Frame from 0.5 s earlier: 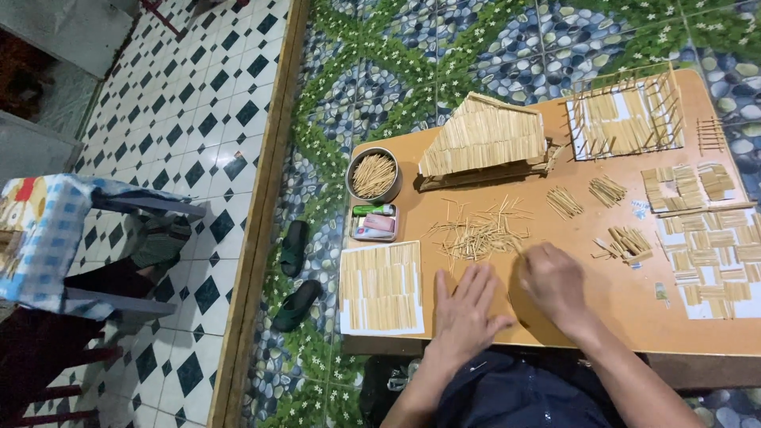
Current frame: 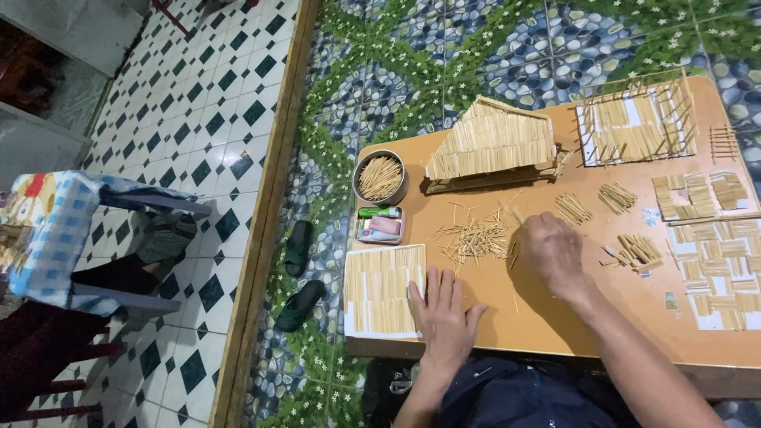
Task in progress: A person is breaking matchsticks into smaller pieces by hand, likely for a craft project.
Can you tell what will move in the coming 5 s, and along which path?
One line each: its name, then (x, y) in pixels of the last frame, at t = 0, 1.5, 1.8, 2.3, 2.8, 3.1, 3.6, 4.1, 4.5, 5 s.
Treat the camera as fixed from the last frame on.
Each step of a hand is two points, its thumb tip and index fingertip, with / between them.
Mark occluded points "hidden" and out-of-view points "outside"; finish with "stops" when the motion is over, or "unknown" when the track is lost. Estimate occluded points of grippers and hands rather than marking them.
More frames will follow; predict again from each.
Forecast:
small flat wooden scraper piece: (517, 218) (504, 226) (507, 234) (512, 247) (483, 270) (468, 269) (475, 315) (521, 302) (516, 255) (527, 246)
left hand: (489, 303)/(460, 278) (481, 257)/(454, 226) (484, 260)/(457, 228) (484, 288)/(464, 257) (446, 294)/(446, 286) (432, 294)/(432, 283) (427, 295)/(427, 284) (431, 295)/(431, 285) (433, 295)/(434, 284) (440, 297)/(440, 286)
right hand: (533, 235)/(533, 233) (515, 227)/(515, 228) (504, 233)/(505, 235) (537, 250)/(527, 247) (501, 274)/(494, 272) (487, 267)/(484, 269) (492, 314)/(488, 318) (535, 295)/(532, 298) (519, 252)/(517, 251) (550, 252)/(546, 246)

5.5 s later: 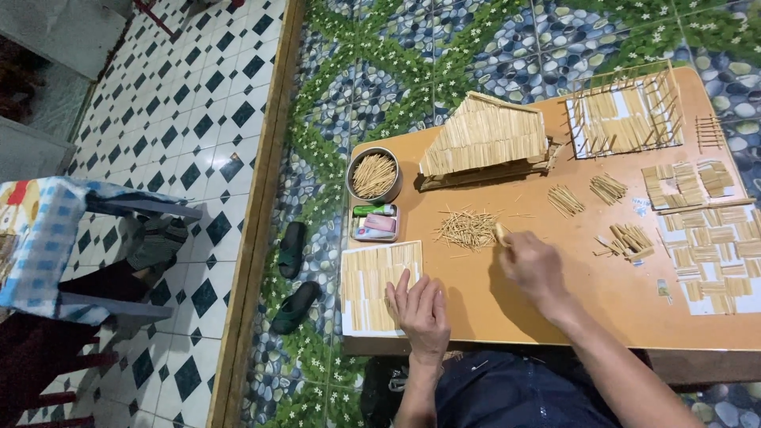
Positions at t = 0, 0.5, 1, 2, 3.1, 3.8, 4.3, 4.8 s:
small flat wooden scraper piece: (502, 235) (521, 252) (548, 291) (493, 216) (497, 226) (485, 237) (493, 227) hidden
left hand: (439, 292)/(439, 282) (443, 293)/(441, 283) (454, 298)/(455, 291) (498, 292)/(470, 257) (489, 275)/(463, 244) (463, 258)/(438, 236) (462, 252)/(443, 230) (449, 233)/(434, 213)
right hand: (507, 248)/(505, 238) (527, 270)/(527, 264) (558, 313)/(555, 303) (505, 233)/(501, 230) (511, 240)/(504, 229) (503, 235)/(498, 238) (501, 232)/(498, 229) (480, 196)/(479, 202)

